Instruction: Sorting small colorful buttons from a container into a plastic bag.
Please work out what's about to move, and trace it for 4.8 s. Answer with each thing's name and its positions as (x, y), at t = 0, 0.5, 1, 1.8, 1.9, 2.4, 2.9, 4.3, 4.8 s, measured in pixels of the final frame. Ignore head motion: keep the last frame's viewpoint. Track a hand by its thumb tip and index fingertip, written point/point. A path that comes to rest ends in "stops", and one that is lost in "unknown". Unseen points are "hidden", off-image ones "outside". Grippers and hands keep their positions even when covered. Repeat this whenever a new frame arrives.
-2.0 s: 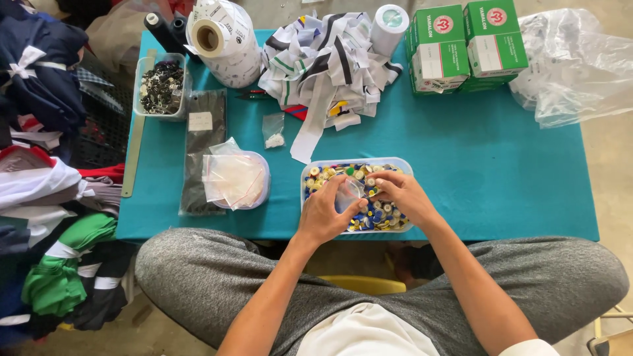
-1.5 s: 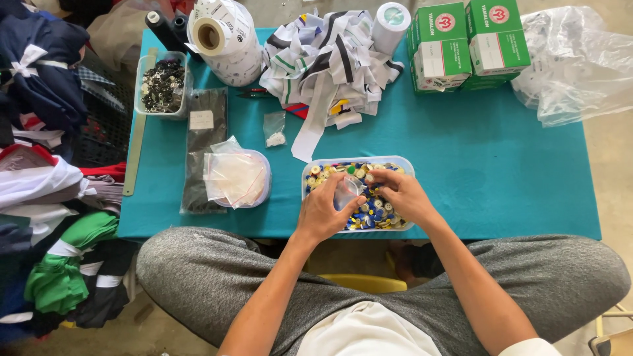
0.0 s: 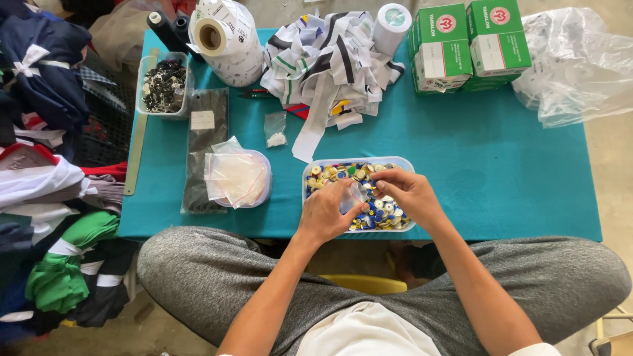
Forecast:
small clear plastic zip bag: (352, 198) (353, 200) (365, 196) (362, 197) (360, 199) (361, 197) (363, 196) (355, 200) (350, 196)
left hand: (366, 207)/(353, 184) (368, 204)/(358, 187) (364, 215)/(363, 192) (367, 221)/(360, 206) (367, 221)/(360, 209) (368, 219)/(359, 216) (366, 221)/(363, 207) (375, 208)/(367, 176) (365, 202)/(349, 184)
right hand: (378, 184)/(373, 175) (364, 203)/(363, 195) (378, 191)/(377, 185) (376, 192)/(375, 188) (375, 193)/(375, 189) (373, 194)/(372, 190) (376, 192)/(375, 192) (384, 323)/(423, 294) (362, 209)/(357, 184)

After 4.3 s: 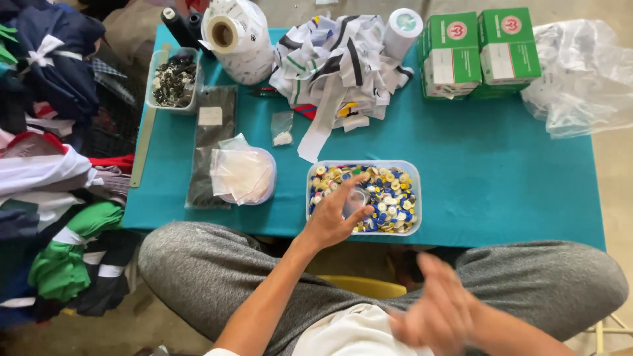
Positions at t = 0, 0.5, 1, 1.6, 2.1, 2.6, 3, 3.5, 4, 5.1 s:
left hand: (374, 210)/(367, 178) (364, 203)/(348, 186) (363, 204)/(355, 173) (362, 202)/(349, 180) (362, 202)/(350, 182) (363, 207)/(357, 185) (364, 211)/(359, 190) (368, 220)/(359, 206) stops
right hand: (381, 325)/(421, 297) (361, 211)/(356, 186) (368, 192)/(365, 181) (376, 186)/(372, 174) (375, 193)/(366, 188) (368, 196)/(368, 191) (370, 192)/(363, 195) (373, 196)/(370, 192) stops

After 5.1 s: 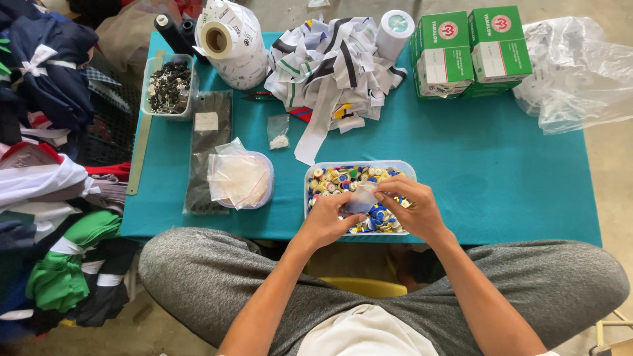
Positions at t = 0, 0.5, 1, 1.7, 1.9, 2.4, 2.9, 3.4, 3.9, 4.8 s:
left hand: (367, 217)/(364, 207) (361, 216)/(359, 210) (359, 218)/(361, 209) (375, 216)/(362, 184) (376, 215)/(362, 186) stops
right hand: (377, 194)/(372, 191) (373, 199)/(369, 199) (371, 204)/(365, 203) (368, 204)/(364, 207) (370, 203)/(370, 207) (378, 184)/(374, 177) (369, 202)/(365, 196) (382, 180)/(372, 174) (380, 188)/(372, 181) (375, 193)/(368, 191)

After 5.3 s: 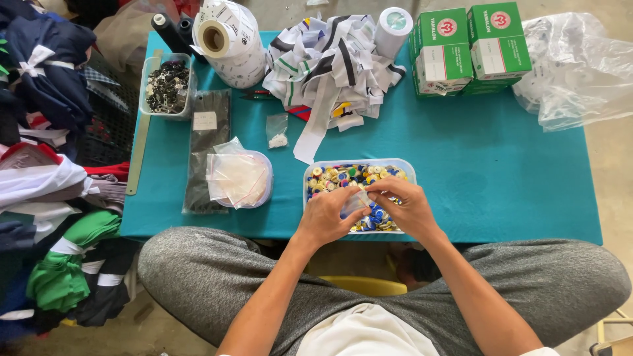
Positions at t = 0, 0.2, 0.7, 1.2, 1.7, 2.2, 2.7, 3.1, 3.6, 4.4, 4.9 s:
left hand: (366, 211)/(361, 190) (366, 211)/(363, 191) (369, 213)/(364, 189) (369, 213)/(363, 181) (367, 215)/(363, 201) (362, 214)/(358, 206) (359, 215)/(357, 208) (357, 215)/(354, 208) (371, 216)/(363, 203) (368, 217)/(364, 201) (372, 218)/(361, 191)

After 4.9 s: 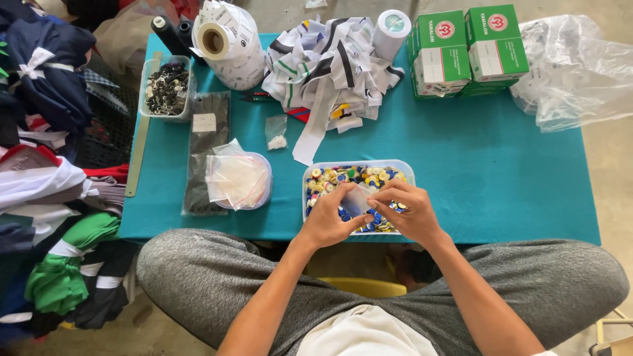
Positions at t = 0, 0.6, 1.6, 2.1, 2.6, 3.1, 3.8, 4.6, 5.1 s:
left hand: (372, 219)/(361, 192) (373, 212)/(364, 188) (368, 202)/(360, 186) (364, 200)/(358, 185) (365, 199)/(355, 180) (363, 203)/(356, 183) (369, 210)/(361, 186) (365, 211)/(362, 202) (368, 216)/(363, 203)
right hand: (371, 200)/(369, 201) (373, 195)/(368, 189) (367, 194)/(360, 185) (375, 184)/(367, 173) (381, 184)/(371, 169) (378, 188)/(367, 183) (369, 193)/(367, 189) (373, 195)/(369, 190) (374, 195)/(371, 191)

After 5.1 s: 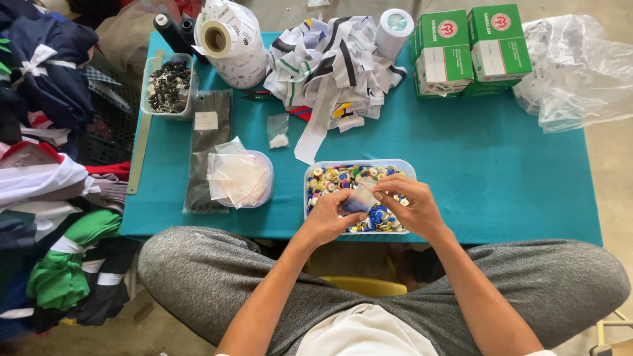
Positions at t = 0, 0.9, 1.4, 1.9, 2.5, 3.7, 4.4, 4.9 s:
left hand: (369, 215)/(364, 202) (373, 220)/(370, 186) (375, 212)/(367, 177) (367, 204)/(354, 180) (368, 204)/(352, 180) (363, 199)/(352, 182) (369, 211)/(361, 188) (369, 209)/(359, 185)
right hand: (375, 194)/(372, 190) (378, 192)/(375, 190) (366, 201)/(361, 203) (373, 191)/(367, 181) (370, 188)/(366, 173) (373, 194)/(370, 187) (371, 190)/(368, 186) (365, 205)/(363, 190)

